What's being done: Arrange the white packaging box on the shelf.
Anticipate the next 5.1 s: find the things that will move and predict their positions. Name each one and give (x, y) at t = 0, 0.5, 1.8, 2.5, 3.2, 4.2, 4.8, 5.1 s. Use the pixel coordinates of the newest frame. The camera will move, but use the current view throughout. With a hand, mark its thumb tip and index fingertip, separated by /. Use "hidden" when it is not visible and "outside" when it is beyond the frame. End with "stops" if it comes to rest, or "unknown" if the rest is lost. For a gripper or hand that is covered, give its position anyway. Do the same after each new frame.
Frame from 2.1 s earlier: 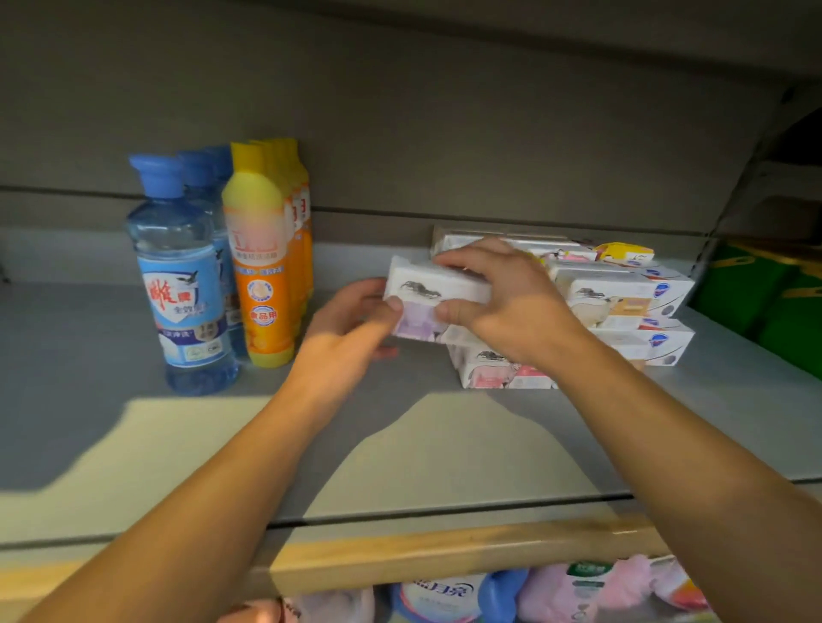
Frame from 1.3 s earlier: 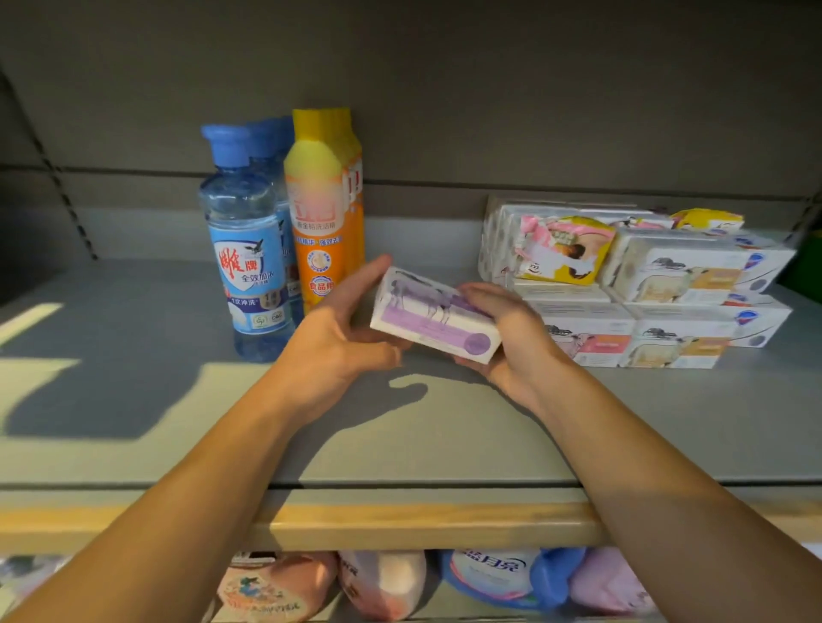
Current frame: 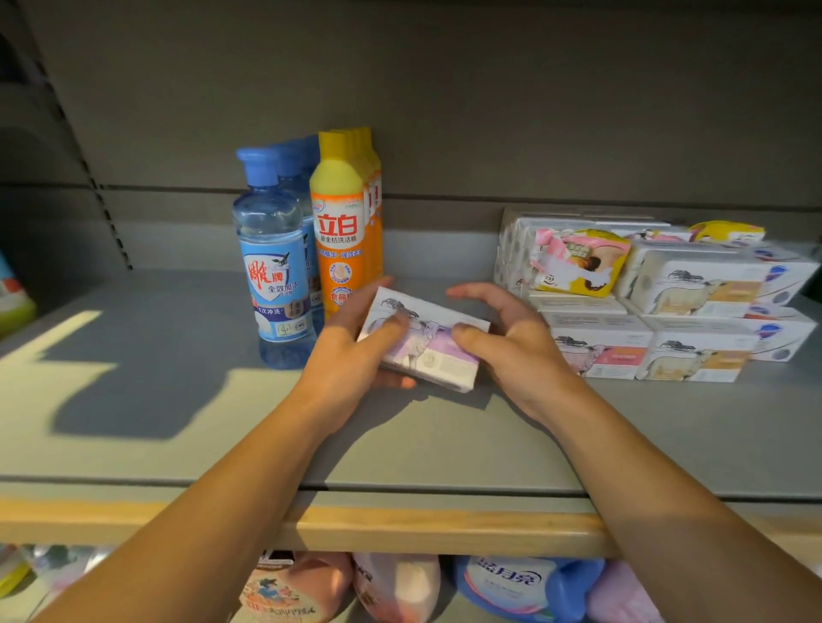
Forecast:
white soap box with purple label: (424, 338) (429, 329) (419, 300) (407, 266) (418, 267) stops
white soap box with pink label: (600, 349) (600, 349) (600, 349) (600, 349) (600, 349) (458, 345) (472, 348) (465, 331)
left hand: (399, 312)/(395, 282) (408, 322)/(401, 299) (364, 400)/(346, 392) (363, 398)/(355, 379) (372, 396)/(369, 387) (435, 330)/(434, 311) (451, 373)/(446, 299) (433, 323)/(436, 328)
right hand: (449, 328)/(445, 294) (456, 314)/(457, 282) (431, 303)/(422, 271) (420, 269)/(417, 245) (492, 331)/(486, 306) (480, 337)/(481, 293) (507, 332)/(488, 323) (493, 339)/(488, 322)

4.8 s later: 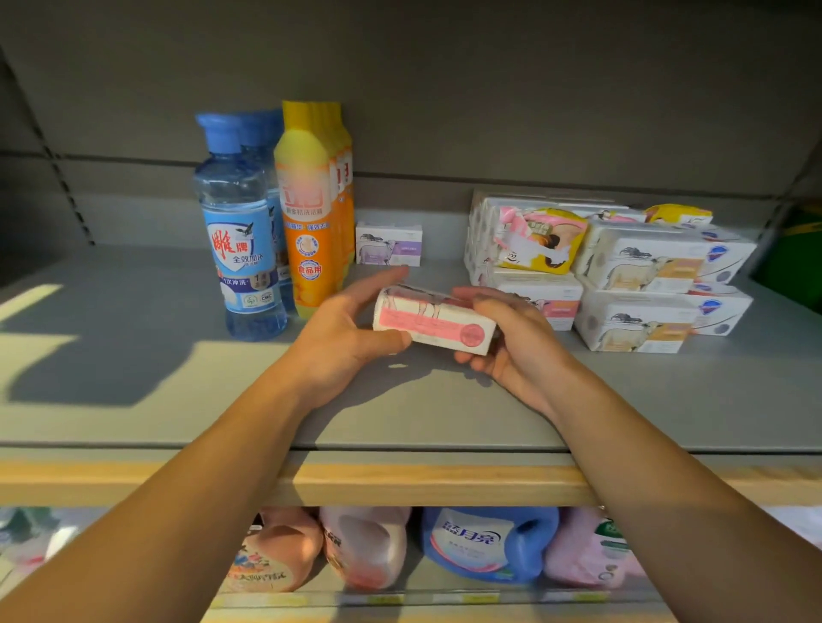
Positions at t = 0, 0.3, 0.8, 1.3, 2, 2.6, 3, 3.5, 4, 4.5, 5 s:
white soap box with pink label: (435, 320) (429, 304) (434, 301) (431, 307) (426, 306) (402, 330) (386, 285) (377, 254) (373, 252) (387, 251) (387, 251)
white soap box with pink label: (543, 301) (543, 301) (543, 301) (543, 301) (543, 301) (543, 301) (543, 301) (543, 301) (543, 301) (543, 301) (516, 308)
left hand: (412, 341)/(409, 271) (393, 291)/(399, 299) (388, 283)/(399, 308) (381, 279)/(399, 268) (413, 313)/(400, 274) (323, 365)/(317, 336) (320, 370)/(303, 375) (318, 365)/(312, 358) (316, 368)/(305, 366) (367, 343)/(362, 322) (421, 323)/(420, 316)
right hand: (468, 303)/(449, 294) (454, 310)/(449, 294) (470, 288)/(455, 304) (458, 313)/(447, 290) (448, 331)/(446, 276) (415, 338)/(409, 292) (398, 287)/(390, 251) (393, 262)/(387, 233) (379, 268)/(386, 230) (469, 311)/(469, 284) (510, 308)/(501, 279)

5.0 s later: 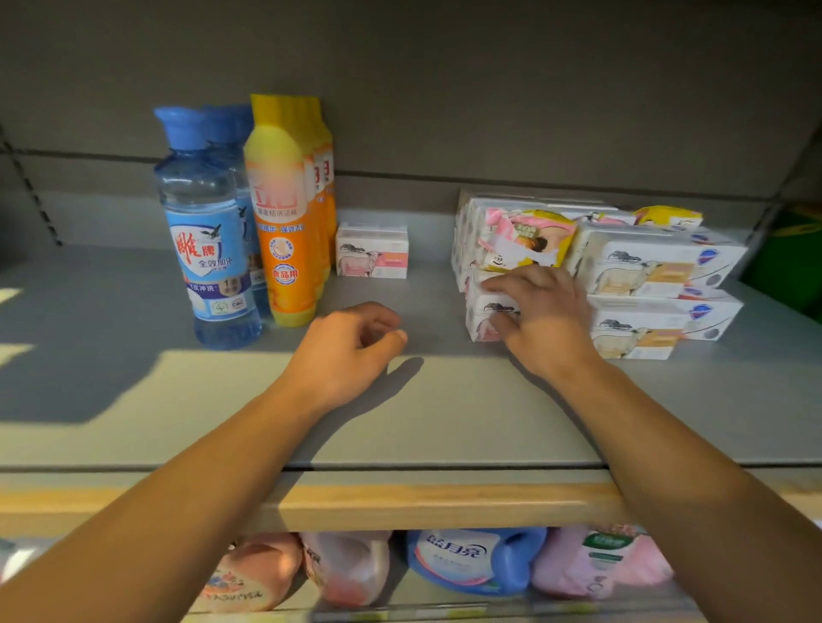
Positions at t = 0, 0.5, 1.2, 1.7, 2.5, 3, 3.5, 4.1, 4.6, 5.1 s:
white soap box with pink label: (503, 312) (473, 333) (391, 314) (390, 298) (403, 285) (395, 312) (398, 307) (381, 316) (355, 268) (349, 264)
left hand: (402, 331)/(402, 323) (392, 323)/(392, 312) (359, 289)/(357, 270) (354, 281)/(363, 286) (368, 295)/(374, 271) (379, 312)/(371, 277) (395, 323)/(379, 269) (323, 369)/(294, 376) (318, 365)/(304, 365) (314, 365)/(304, 364)
right hand: (497, 314)/(487, 283) (475, 336)/(457, 298) (418, 316)/(414, 289) (429, 305)/(421, 282) (448, 278)/(434, 277) (419, 329)/(419, 267) (408, 329)/(412, 275) (405, 319)/(403, 283) (378, 267)/(378, 241) (375, 266)/(374, 236)

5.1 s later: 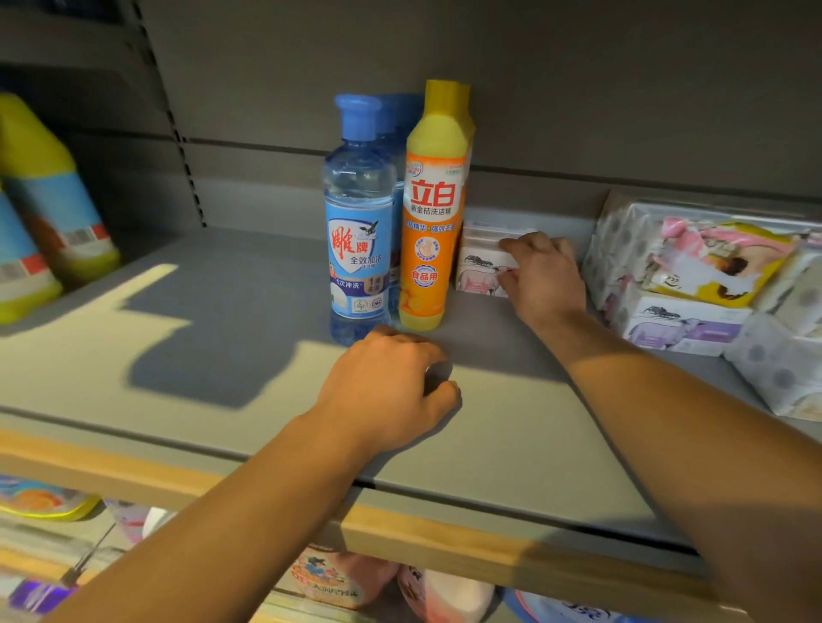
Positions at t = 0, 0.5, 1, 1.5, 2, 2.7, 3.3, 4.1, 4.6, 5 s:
white soap box with pink label: (487, 270) (504, 270) stops
yellow and pink soap packet: (717, 263) (717, 263) (700, 260) (613, 322) (539, 318) (537, 316) (549, 323) (211, 381) (167, 347) (154, 337)
left hand: (455, 380)/(437, 375) (487, 364)/(481, 340) (530, 357)/(527, 338) (534, 325)/(538, 318) (519, 312)/(518, 297) (528, 308)/(517, 305) (530, 316)/(526, 306) (198, 363)/(201, 331) (179, 360)/(180, 319) (184, 357)/(178, 310)
right hand: (505, 272)/(506, 239) (625, 265)/(628, 231) (698, 269)/(709, 220) (604, 323)/(605, 282) (580, 315)/(565, 291) (589, 297)/(560, 332) (578, 330)/(554, 310) (325, 418)/(340, 364) (316, 412)/(327, 372) (324, 404)/(332, 369)

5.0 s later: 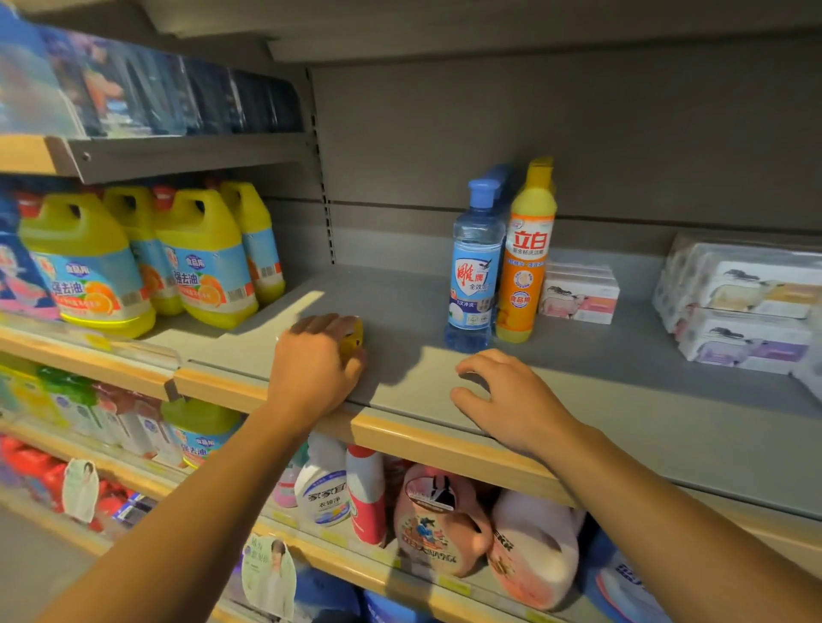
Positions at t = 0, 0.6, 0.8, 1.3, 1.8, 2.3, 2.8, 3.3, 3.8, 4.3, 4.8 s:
yellow and pink soap packet: (347, 335) (329, 342) stops
white soap box with purple label: (749, 343) (749, 343) (723, 337) (718, 353) (655, 353) (642, 340) (648, 332) (651, 336) (654, 336) (667, 339) (666, 333)
left hand: (360, 350)/(353, 320) (622, 362)/(615, 343) (631, 383)/(614, 373) (633, 388)/(618, 366) (613, 339)/(618, 319) (589, 322)/(584, 307) (594, 314)/(595, 334) (587, 315)/(590, 327) (585, 318)/(599, 316) (609, 345)/(609, 310) (606, 351)/(609, 310)
right hand: (452, 386)/(453, 364) (719, 345)/(730, 318) (711, 344)/(717, 306) (715, 349)/(699, 314) (641, 345)/(635, 320) (646, 356)/(646, 319) (672, 325)/(653, 326) (669, 328)/(652, 343) (676, 321)/(665, 323) (655, 361)/(662, 313) (653, 359)/(648, 317)

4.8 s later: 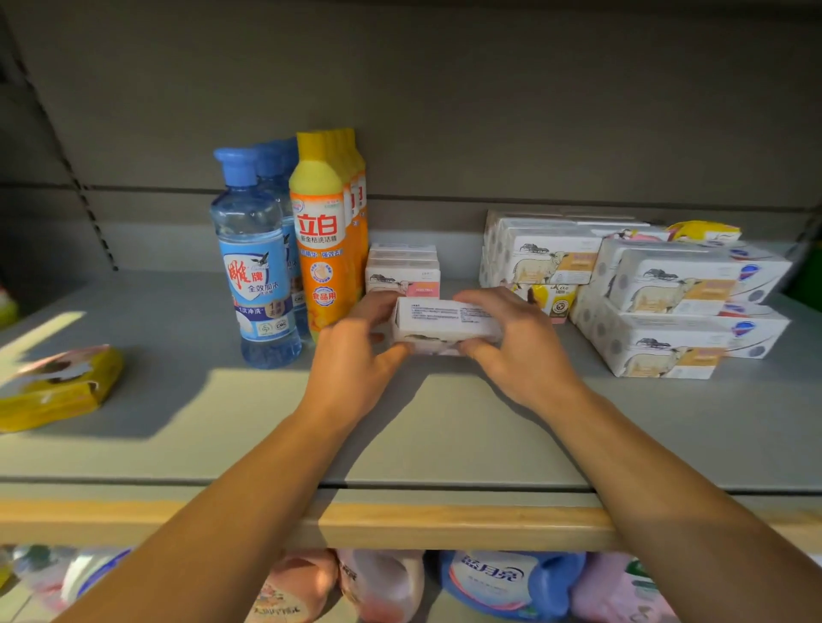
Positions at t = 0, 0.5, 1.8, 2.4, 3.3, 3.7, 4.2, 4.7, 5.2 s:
white soap box with purple label: (444, 324) (413, 328) (380, 296) (396, 285) stops
white soap box with orange label: (551, 258) (551, 258) (551, 258) (531, 250) (435, 334) (422, 319) (417, 322) (438, 327) (432, 331)
left hand: (414, 344)/(411, 297) (371, 392)/(346, 396) (368, 391)/(350, 392) (435, 371)/(427, 347) (407, 320)/(413, 304) (382, 313)/(392, 295) (384, 329)/(386, 299) (397, 321)/(400, 327) (383, 305)/(389, 316)
right hand: (463, 344)/(454, 299) (441, 329)/(434, 296) (415, 303)/(415, 267) (530, 264)/(534, 224) (425, 323)/(416, 293) (467, 305)/(457, 288) (456, 319)/(450, 298) (475, 290)/(460, 317) (462, 307)/(453, 340)

